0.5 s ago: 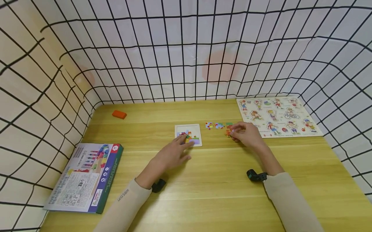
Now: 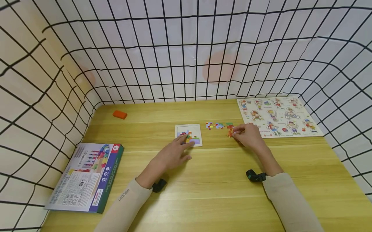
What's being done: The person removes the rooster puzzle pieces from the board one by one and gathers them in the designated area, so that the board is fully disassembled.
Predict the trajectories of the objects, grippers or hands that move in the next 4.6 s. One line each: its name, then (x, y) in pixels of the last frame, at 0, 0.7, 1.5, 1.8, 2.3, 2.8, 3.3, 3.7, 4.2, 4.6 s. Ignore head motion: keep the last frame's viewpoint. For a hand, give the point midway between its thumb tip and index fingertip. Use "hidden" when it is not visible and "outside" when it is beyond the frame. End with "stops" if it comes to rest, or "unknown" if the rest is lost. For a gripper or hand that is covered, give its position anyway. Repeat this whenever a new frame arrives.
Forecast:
right hand: (235, 132) (231, 130) (203, 129) (197, 130) (194, 132) stops

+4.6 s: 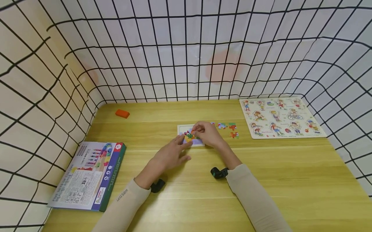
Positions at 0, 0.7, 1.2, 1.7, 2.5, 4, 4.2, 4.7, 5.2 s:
green and orange jigsaw piece: (190, 135) (198, 134) (213, 131) (222, 133) (223, 135) hidden hidden (221, 134) (221, 134)
right hand: (195, 132) (203, 129) (217, 128) (225, 130) (226, 132) (209, 127) (201, 128) (192, 129) (190, 132)

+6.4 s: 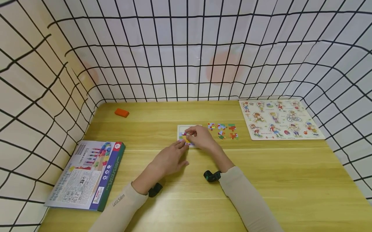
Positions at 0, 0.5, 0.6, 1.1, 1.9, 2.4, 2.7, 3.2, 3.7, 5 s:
light blue and maroon jigsaw piece: (183, 135) (183, 135) (183, 135) (183, 135) (186, 134) (201, 129) (208, 129) (212, 133) stops
right hand: (188, 135) (188, 135) (188, 134) (188, 133) (192, 132) (207, 128) (211, 129) (217, 132) stops

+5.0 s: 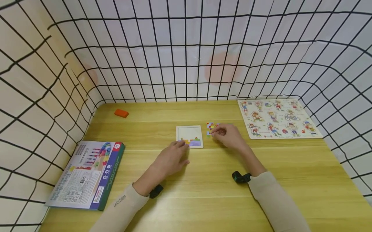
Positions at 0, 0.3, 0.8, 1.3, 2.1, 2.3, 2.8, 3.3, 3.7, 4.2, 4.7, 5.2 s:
purple and green corner jigsaw piece: (196, 142) (196, 142) (196, 142) (196, 142) (196, 143) (196, 142) (196, 142) (196, 143) (196, 143) (198, 142) (215, 141) (234, 144)
right hand: (214, 133) (208, 136) (203, 138) (200, 140) (199, 141) (200, 140) (200, 140) (201, 139) (200, 139) (201, 138) (218, 138) (237, 142)

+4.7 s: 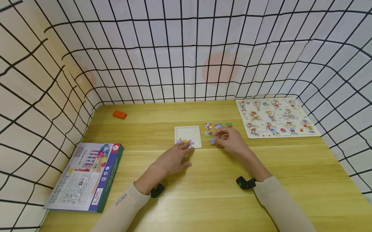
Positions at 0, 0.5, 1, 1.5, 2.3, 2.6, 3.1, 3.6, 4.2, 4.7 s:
purple and green corner jigsaw piece: (213, 140) (232, 144) (234, 146) stops
right hand: (216, 137) (235, 141) (238, 144) (238, 145) (228, 138) (216, 136) (200, 138) (196, 139) (194, 141) (193, 142)

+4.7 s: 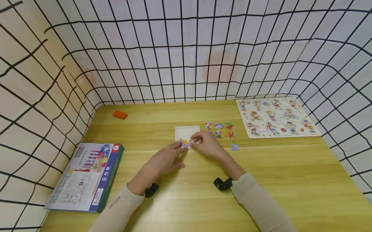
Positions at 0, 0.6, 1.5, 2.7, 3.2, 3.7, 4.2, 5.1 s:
purple and yellow jigsaw piece: (187, 143) (187, 143) (187, 143) (214, 137) (224, 142) (221, 145) stops
right hand: (193, 142) (193, 143) (192, 142) (219, 136) (228, 140) (226, 143) (225, 144) (214, 137)

